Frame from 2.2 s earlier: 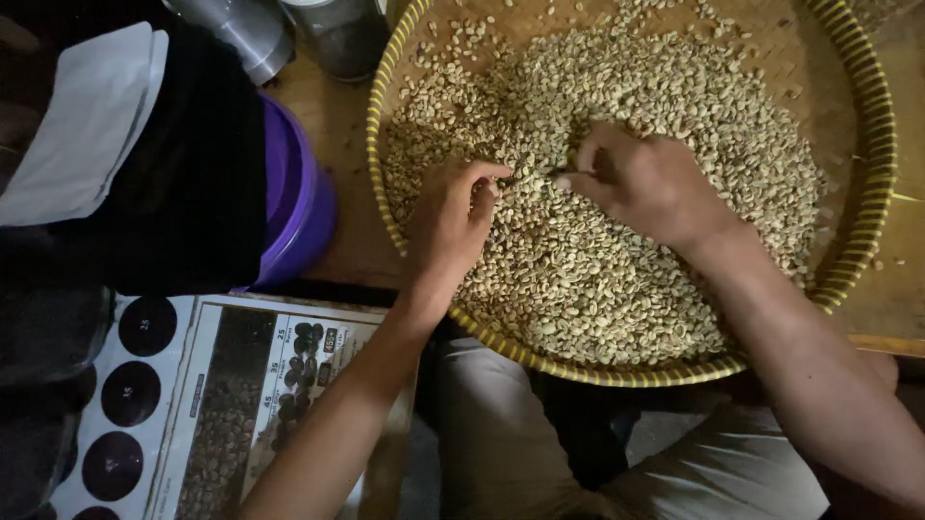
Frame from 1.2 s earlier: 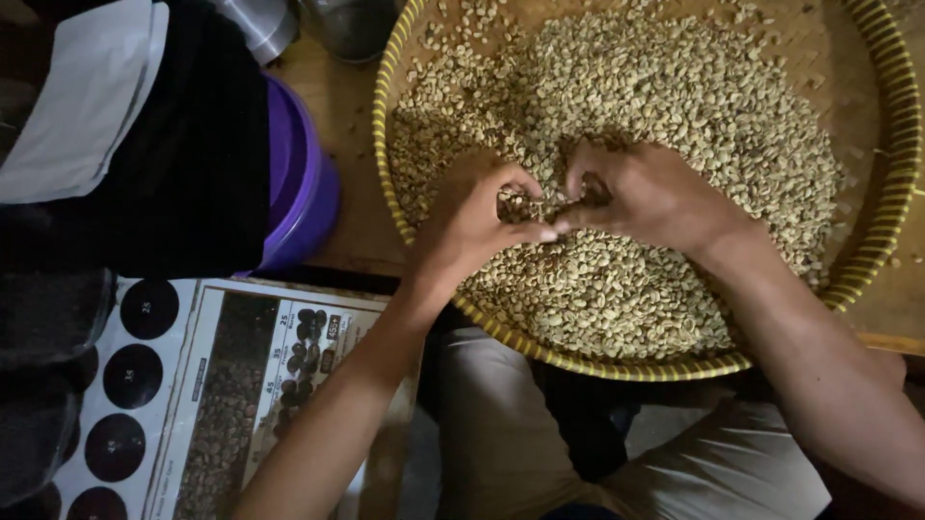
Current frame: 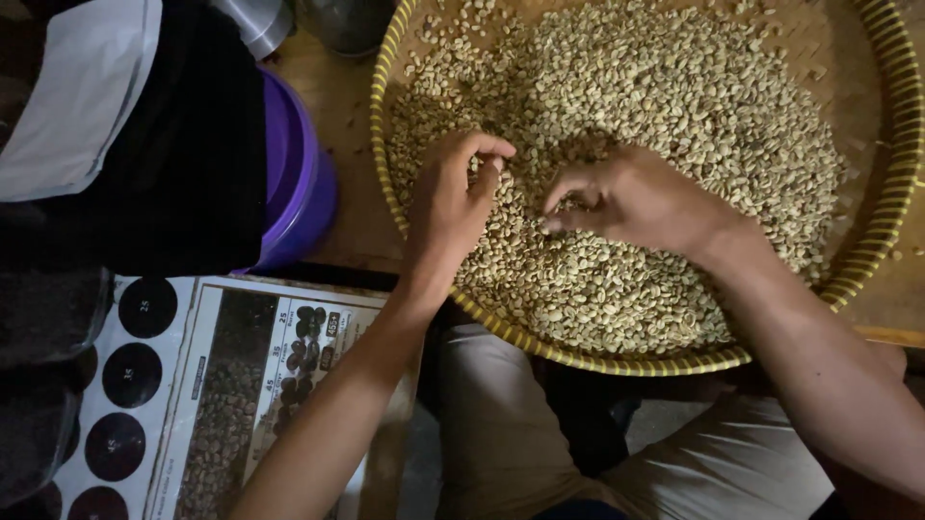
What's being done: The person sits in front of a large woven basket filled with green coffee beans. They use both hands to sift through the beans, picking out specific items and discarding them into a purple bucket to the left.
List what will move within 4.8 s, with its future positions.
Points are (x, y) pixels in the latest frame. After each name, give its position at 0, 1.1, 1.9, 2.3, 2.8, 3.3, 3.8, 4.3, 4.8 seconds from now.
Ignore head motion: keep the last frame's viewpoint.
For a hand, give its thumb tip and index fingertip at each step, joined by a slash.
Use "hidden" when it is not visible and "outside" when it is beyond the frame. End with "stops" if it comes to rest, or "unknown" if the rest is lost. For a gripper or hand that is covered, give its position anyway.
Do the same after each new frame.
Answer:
left hand: (493, 161)/(509, 153) (517, 182)/(522, 174) (519, 182)/(518, 172) (522, 185)/(523, 178) (525, 199)/(551, 161) (517, 195)/(542, 175) (524, 198)/(548, 182) (515, 192)/(541, 181) (527, 192)/(549, 176)
right hand: (555, 215)/(552, 196) (557, 232)/(542, 218) (561, 221)/(552, 218) (573, 210)/(561, 218) (596, 136)/(622, 191) (658, 104)/(686, 132) (638, 125)/(603, 131) (618, 171)/(604, 171) (650, 129)/(620, 131)

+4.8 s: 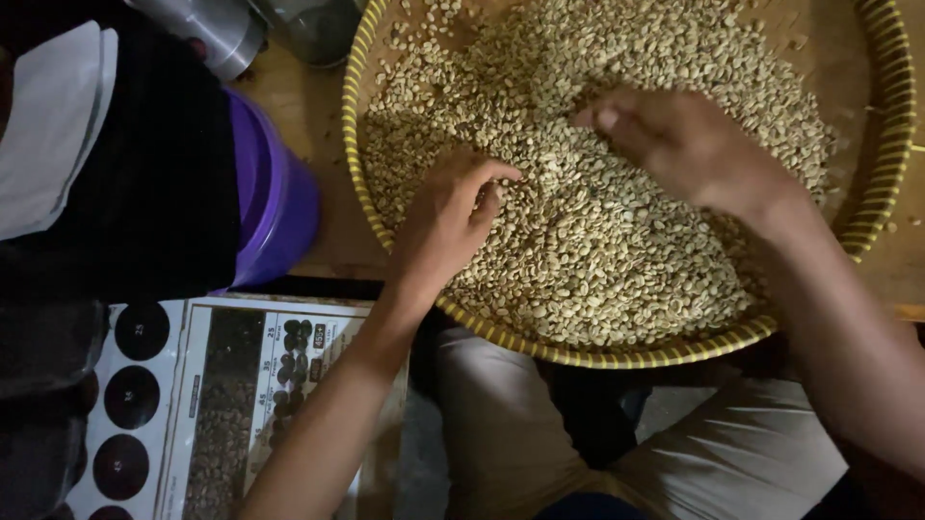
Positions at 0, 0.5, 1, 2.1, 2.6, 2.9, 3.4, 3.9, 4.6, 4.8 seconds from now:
pile of green coffee beans: (596, 165) (609, 164) (621, 163) (603, 163) stops
left hand: (492, 192)/(511, 176) (517, 206)/(543, 179) (546, 238)/(581, 235) (521, 209)/(523, 191) (506, 195)/(520, 176) (517, 205)/(516, 191) (521, 213)/(518, 198) (565, 279)/(543, 211) (497, 186)/(507, 167) (518, 200)/(523, 179)
right hand: (599, 122)/(575, 125) (568, 242)/(556, 225) (657, 129)/(650, 158) (581, 222)/(552, 215) (588, 191)/(584, 190) (575, 215)/(554, 212) (582, 190)/(567, 180) (581, 208)/(582, 189) (605, 180)/(585, 175) (608, 178)/(585, 170)

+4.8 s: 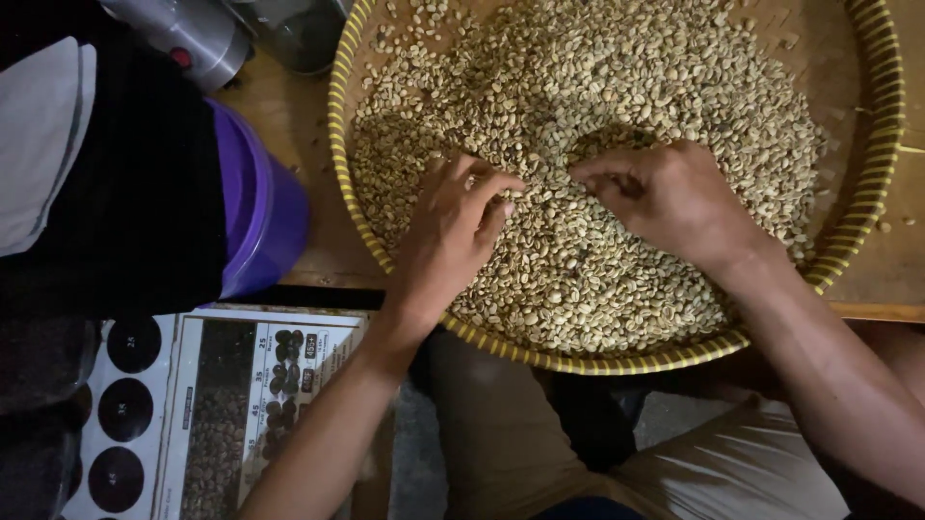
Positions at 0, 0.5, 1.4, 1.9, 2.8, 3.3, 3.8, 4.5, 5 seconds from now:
left hand: (507, 206)/(512, 185) (500, 193)/(514, 168) (535, 169)/(536, 161) (541, 190)/(553, 182) (530, 202)/(568, 177) (489, 172)/(523, 160) (466, 166)/(494, 143) (473, 155)/(485, 134) (488, 160)/(496, 142)
right hand: (597, 183)/(575, 175) (624, 157)/(599, 158) (595, 193)/(571, 178) (605, 157)/(598, 193) (669, 107)/(646, 123) (622, 219)/(587, 197) (577, 166)/(543, 156) (539, 201)/(515, 189) (527, 188)/(510, 179)

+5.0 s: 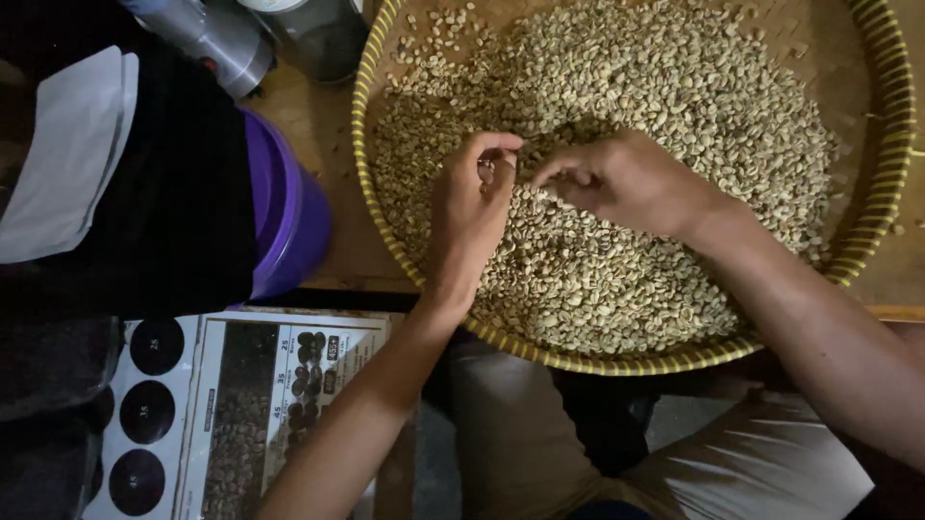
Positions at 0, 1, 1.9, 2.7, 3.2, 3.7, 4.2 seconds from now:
left hand: (513, 165)/(521, 147) (513, 192)/(526, 174) (522, 185)/(529, 170) (482, 153)/(499, 144) (509, 178)/(534, 162) stops
right hand: (551, 192)/(534, 183) (554, 221)/(534, 206) (555, 201)/(541, 184) (580, 207)/(577, 207) (580, 155)/(587, 163) (569, 223)/(547, 209) (566, 208)/(552, 197)

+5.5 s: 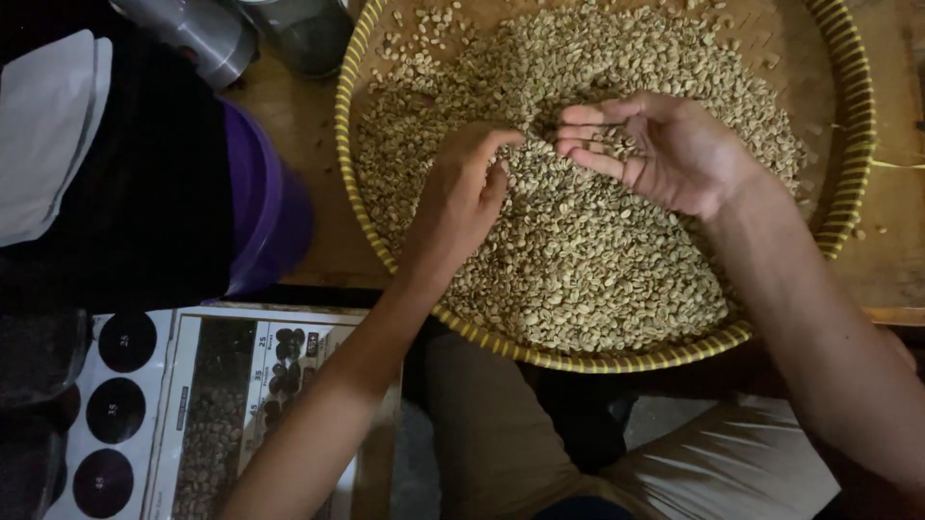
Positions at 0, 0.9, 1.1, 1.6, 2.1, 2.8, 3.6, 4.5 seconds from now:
left hand: (497, 168)/(517, 139) (459, 156)/(475, 114) (443, 150)/(458, 107) (489, 147)/(490, 111) (686, 266)/(689, 180) (574, 129)/(564, 70) (569, 212)/(562, 194) (565, 138)/(547, 121)
right hand: (611, 102)/(573, 108) (603, 117)/(566, 118) (610, 112)/(577, 120) (599, 120)/(569, 127) (705, 31)/(677, 36) (691, 55)/(658, 55) (638, 46)/(610, 47) (577, 129)/(568, 149)

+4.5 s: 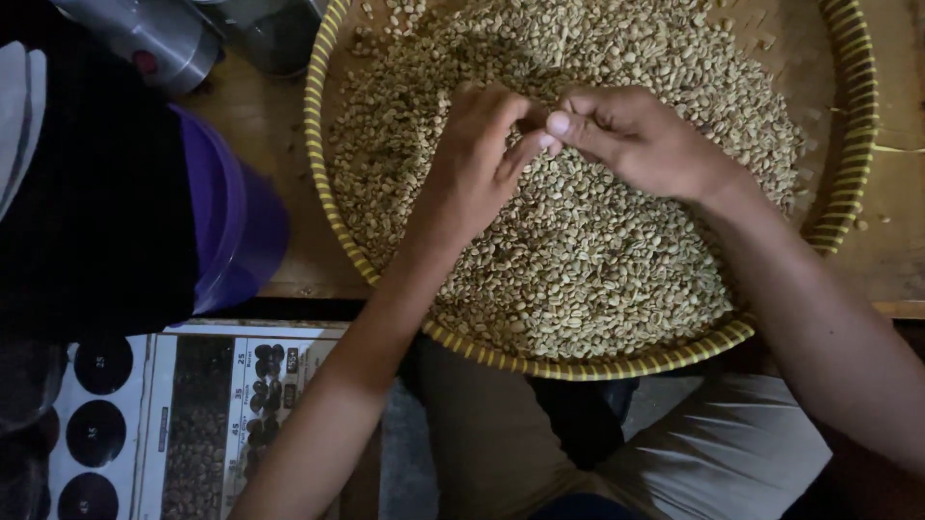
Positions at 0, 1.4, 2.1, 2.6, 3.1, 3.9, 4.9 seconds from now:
left hand: (546, 140)/(527, 121) (569, 190)/(592, 153) (572, 249)/(582, 228) (584, 216)/(584, 202) (581, 181)/(580, 180) (576, 182)/(603, 172) (583, 193)/(593, 168)
right hand: (558, 129)/(551, 149) (658, 45)/(621, 40) (641, 63)/(610, 70) (629, 78)/(596, 89) (616, 105)/(575, 104) (640, 84)/(650, 106) (637, 61)/(630, 88)

